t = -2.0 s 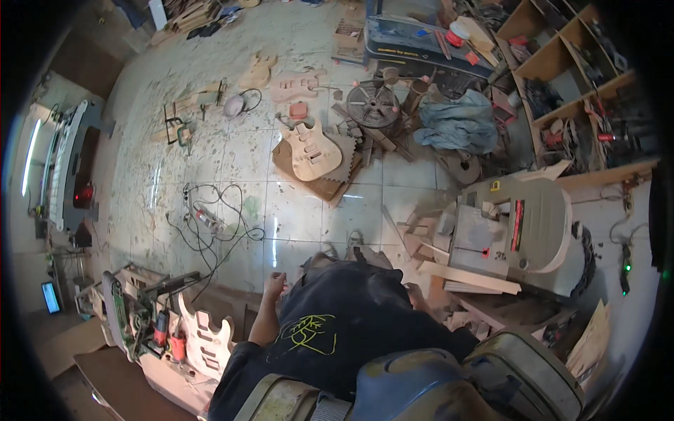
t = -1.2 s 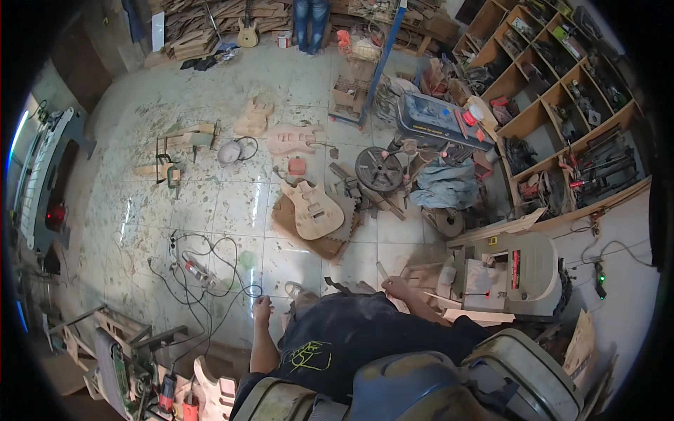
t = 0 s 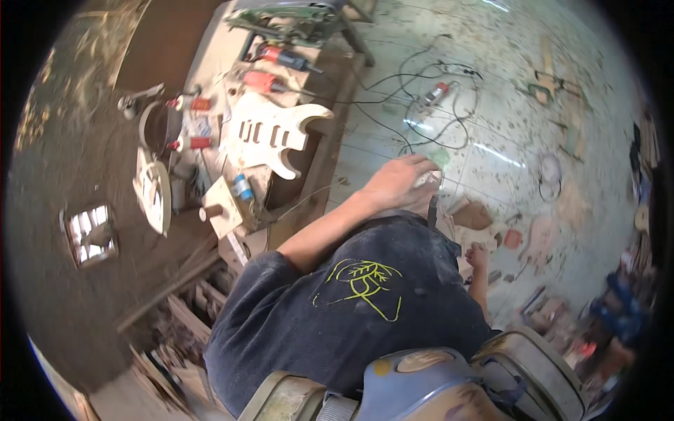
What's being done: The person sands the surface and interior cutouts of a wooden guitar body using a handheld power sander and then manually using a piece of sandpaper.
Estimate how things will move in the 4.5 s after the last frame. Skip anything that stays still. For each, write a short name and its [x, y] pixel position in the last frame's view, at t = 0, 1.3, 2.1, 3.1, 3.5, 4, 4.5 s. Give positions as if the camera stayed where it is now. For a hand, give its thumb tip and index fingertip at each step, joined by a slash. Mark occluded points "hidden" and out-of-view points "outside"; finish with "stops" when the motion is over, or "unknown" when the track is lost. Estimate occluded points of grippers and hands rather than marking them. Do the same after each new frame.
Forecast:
left hand: [431, 191]/[431, 170] [270, 157]/[290, 155] [279, 162]/[299, 160] [318, 193]/[315, 191] [393, 134]/[388, 136] [457, 114]/[448, 112] [539, 139]/[536, 135]
right hand: [471, 239]/[469, 240] [440, 201]/[441, 204] [447, 214]/[447, 216] [451, 253]/[446, 254] [431, 281]/[427, 284] [451, 244]/[448, 246] [464, 240]/[458, 243]

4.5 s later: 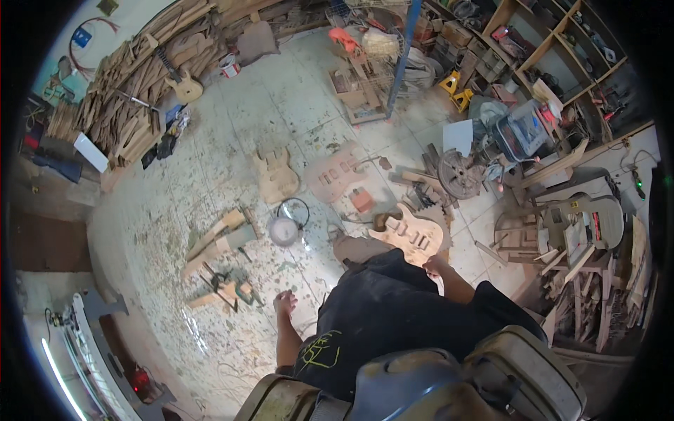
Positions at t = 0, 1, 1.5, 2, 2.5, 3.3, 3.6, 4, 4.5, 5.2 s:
sandpaper-wrapped white tube: hidden hidden [331, 2] [331, 2] [331, 5] [249, 12] [251, 34] [261, 27] [306, 81] [394, 350]
left hand: [292, 289]/[290, 291] [262, 207]/[264, 216] [225, 99]/[226, 105] [248, 63]/[249, 68] [218, 69]/[219, 71] [285, 38]/[287, 45] [299, 71]/[292, 69] [309, 84]/[296, 101] [343, 152]/[333, 166] [410, 338]/[387, 330]
right hand: [420, 268]/[426, 269] [395, 183]/[397, 187] [298, 61]/[301, 66] [316, 30]/[319, 41] [331, 19]/[326, 24] [256, 43]/[259, 45] [265, 62]/[267, 70] [269, 78]/[282, 79] [316, 141]/[319, 139] [384, 324]/[381, 306]

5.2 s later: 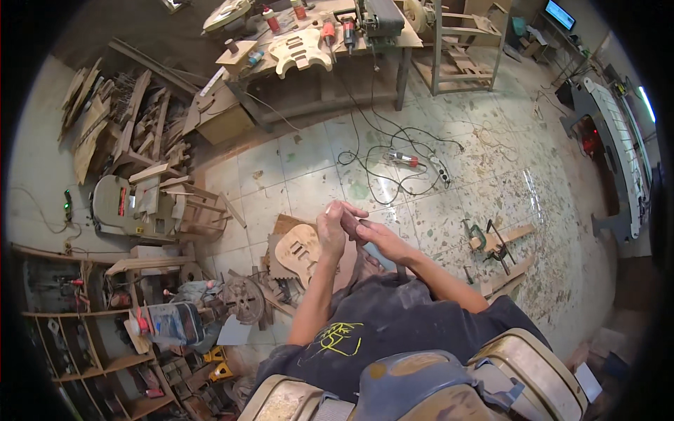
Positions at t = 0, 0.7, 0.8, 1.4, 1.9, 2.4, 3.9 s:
sandpaper-wrapped white tube: [358, 234] [265, 74] [254, 64] [213, 63] [187, 128] [210, 174] outside
left hand: [335, 201]/[356, 212] [279, 91]/[294, 103] [273, 84]/[286, 96] [233, 80]/[242, 85] [200, 161]/[213, 159] [249, 223]/[251, 212] [478, 374]/[469, 368]
right hand: [358, 226]/[356, 241] [292, 107]/[293, 121] [283, 97]/[284, 110] [243, 83]/[247, 95] [209, 146]/[225, 153] [247, 199]/[264, 192] [389, 414]/[390, 402]

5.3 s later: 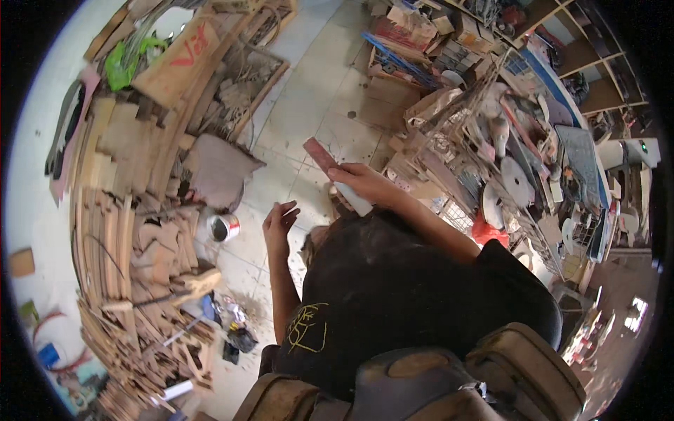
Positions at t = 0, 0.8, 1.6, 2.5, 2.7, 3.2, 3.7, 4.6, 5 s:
sandpaper-wrapped white tube: [336, 176] [313, 71] [343, 87] [320, 92] [315, 97] [341, 73] [363, 66] [251, 251] [276, 316]
long sandpaper strip: hidden [377, 66] [377, 66] [366, 70] [367, 54] [371, 34] [364, 34] [253, 209] [298, 307]
left hand: [275, 204]/[289, 204] [249, 69]/[258, 79] [336, 45]/[331, 50] [362, 71]/[357, 70] [356, 55]/[356, 58] [354, 35]/[358, 43] [349, 29]/[346, 42] [267, 205]/[270, 213] [309, 303]/[309, 299]
right hand: [330, 174]/[333, 181] [298, 71]/[305, 78] [341, 79]/[335, 85] [319, 84]/[313, 90] [314, 91]/[309, 96] [341, 65]/[340, 73] [375, 66]/[374, 65] [257, 224]/[271, 241] [282, 322]/[290, 313]

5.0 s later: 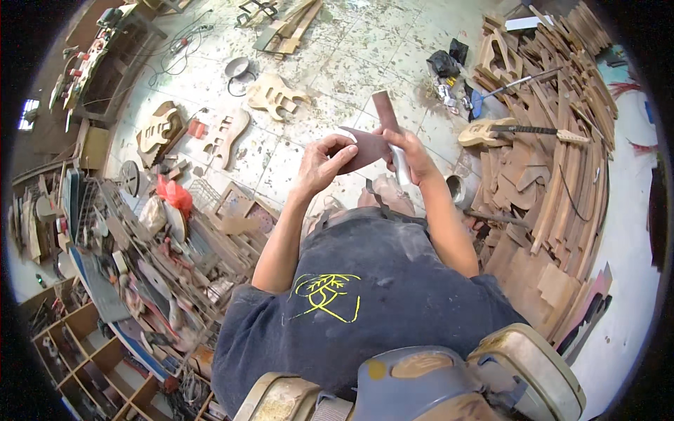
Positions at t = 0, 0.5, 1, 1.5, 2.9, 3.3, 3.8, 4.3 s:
sandpaper-wrapped white tube: [392, 135] [324, 30] [220, 26] [206, 28] [150, 33] [109, 43] [86, 74] [75, 95]
long sandpaper strip: [363, 149] [311, 46] [218, 42] [157, 72] [104, 60] [85, 78] [73, 102] [63, 107]
left hand: [353, 149]/[352, 150] [306, 65]/[306, 68] [221, 57]/[225, 61] [153, 78]/[158, 79] [99, 67]/[102, 66] [82, 85]/[84, 84] [71, 111]/[72, 110] [63, 116]/[64, 116]
right hand: [385, 131]/[377, 133] [319, 49]/[310, 48] [223, 46]/[219, 46] [206, 26]/[210, 34] [152, 32]/[154, 37] [112, 42]/[113, 45] [86, 73]/[87, 76] [74, 97]/[77, 91]

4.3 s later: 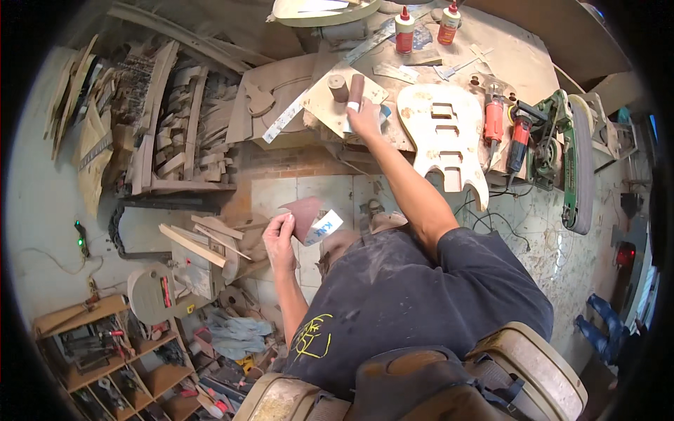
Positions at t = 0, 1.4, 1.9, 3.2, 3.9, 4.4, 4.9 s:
long sandpaper strip: [310, 219] [367, 181] [385, 183] [317, 104] [364, 45] [396, 76] [396, 76]
small torn sandpaper piece: hidden hidden hidden [422, 190] [421, 208] [393, 185] [319, 149]
left hand: [289, 216]/[292, 213] [372, 173]/[372, 167] [382, 168]/[383, 164] [283, 76]/[289, 81] [349, 35]/[351, 37] [362, 119]/[367, 118] [308, 147]/[309, 137]
right hand: [349, 107]/[365, 95] [380, 178]/[382, 178] [395, 171]/[395, 173] [442, 183]/[444, 181] [439, 206]/[441, 204] [412, 184]/[415, 181] [348, 112]/[365, 95]

